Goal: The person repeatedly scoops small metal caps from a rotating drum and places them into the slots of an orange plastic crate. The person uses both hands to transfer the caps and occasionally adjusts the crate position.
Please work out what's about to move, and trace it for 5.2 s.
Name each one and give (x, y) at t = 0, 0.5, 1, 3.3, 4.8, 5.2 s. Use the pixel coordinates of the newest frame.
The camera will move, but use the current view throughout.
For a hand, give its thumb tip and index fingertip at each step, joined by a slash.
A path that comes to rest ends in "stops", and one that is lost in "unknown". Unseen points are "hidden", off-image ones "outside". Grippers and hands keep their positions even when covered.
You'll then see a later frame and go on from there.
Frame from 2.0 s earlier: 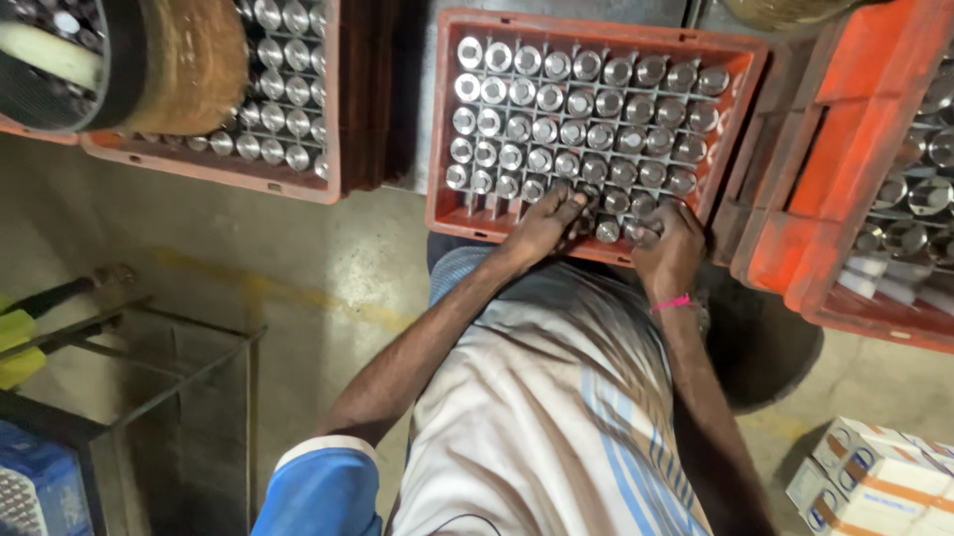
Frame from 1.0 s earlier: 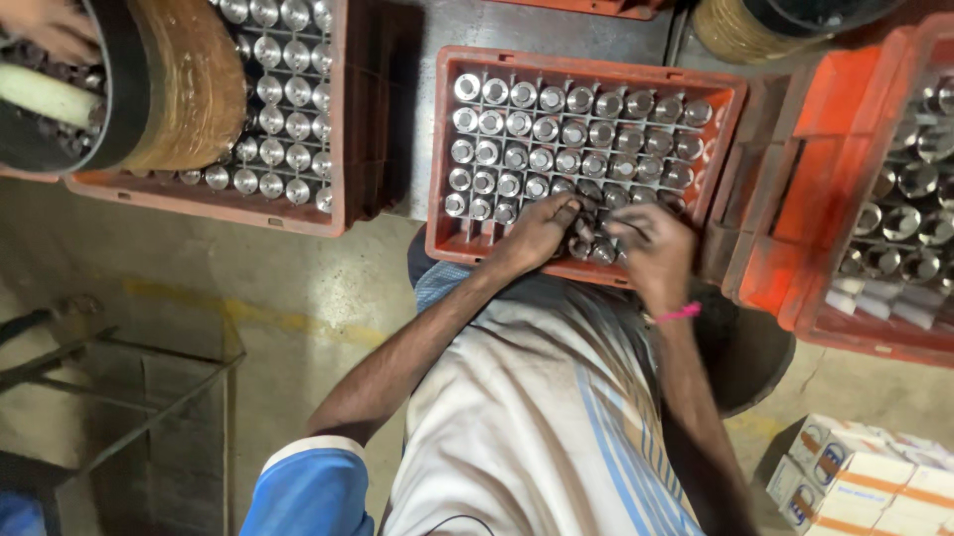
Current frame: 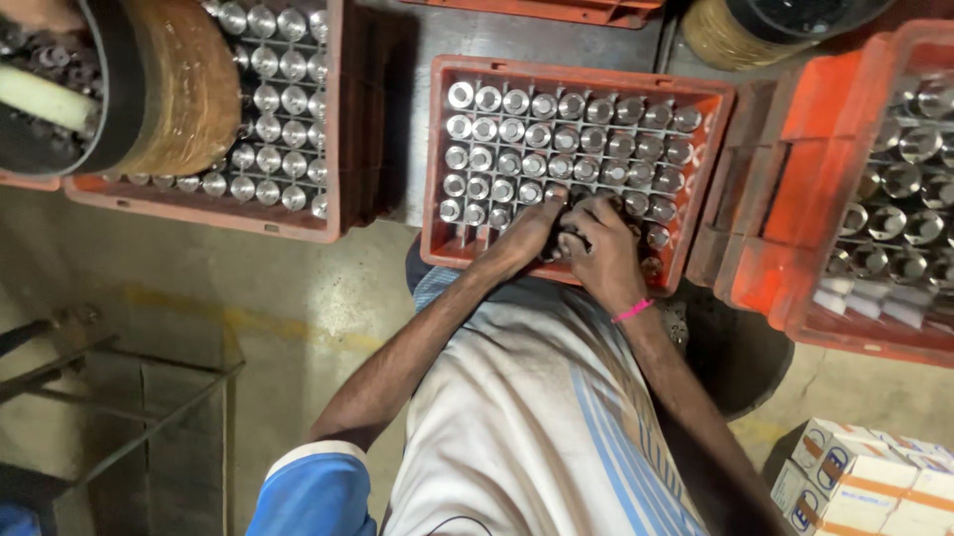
cream plastic rod: hidden outside outside outside (564, 52) (555, 94)
left hand: (558, 192)/(572, 232) (571, 194)/(587, 232) (564, 197)/(578, 230) (106, 42)/(72, 56) outside (132, 4)/outside
right hand: (569, 236)/(568, 222) (646, 256)/(643, 246) (664, 269)/(659, 250) outside (573, 43)/(587, 20) (575, 83)/(592, 58)

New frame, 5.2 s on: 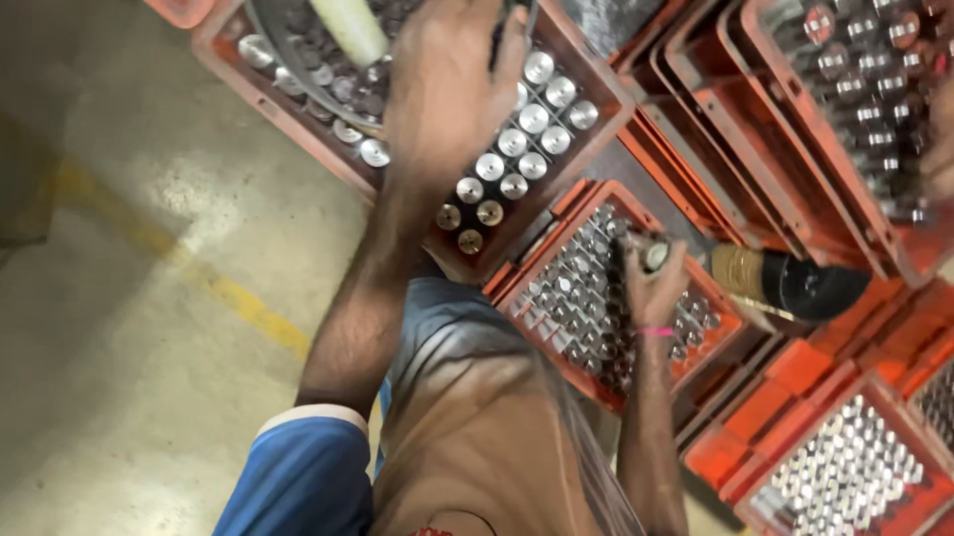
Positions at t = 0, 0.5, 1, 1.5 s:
cream plastic rod: (651, 256) (679, 284) (754, 320) (741, 326)
left hand: (518, 19)/outside (521, 22)/(506, 2) (521, 29)/(508, 15) (512, 37)/(504, 18)
right hand: (657, 251)/(680, 246) (686, 267)/(714, 269) (752, 301)/(769, 311) (758, 316)/(776, 327)

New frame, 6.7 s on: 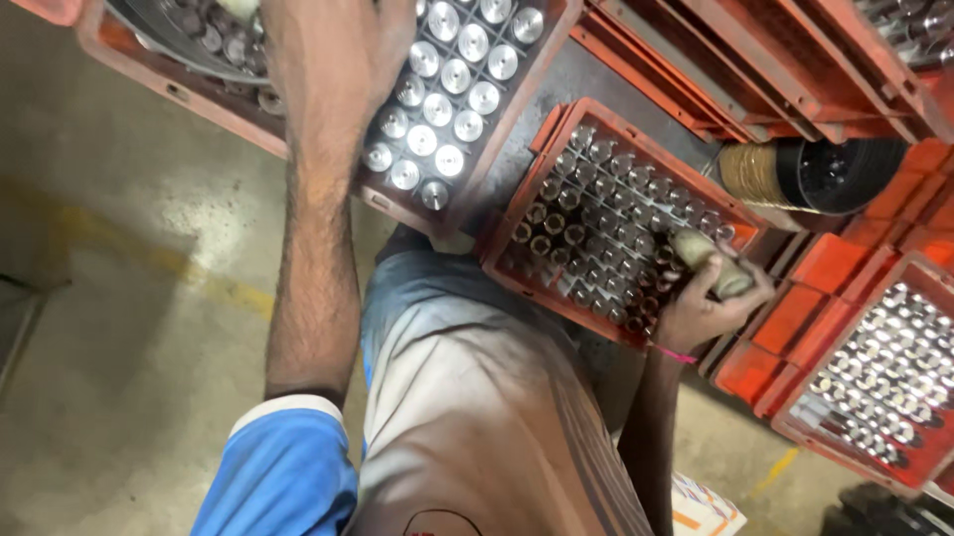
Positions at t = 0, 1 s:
cream plastic rod: (711, 264) (715, 283)
right hand: (693, 247)/(713, 249) (726, 272)/(740, 274)

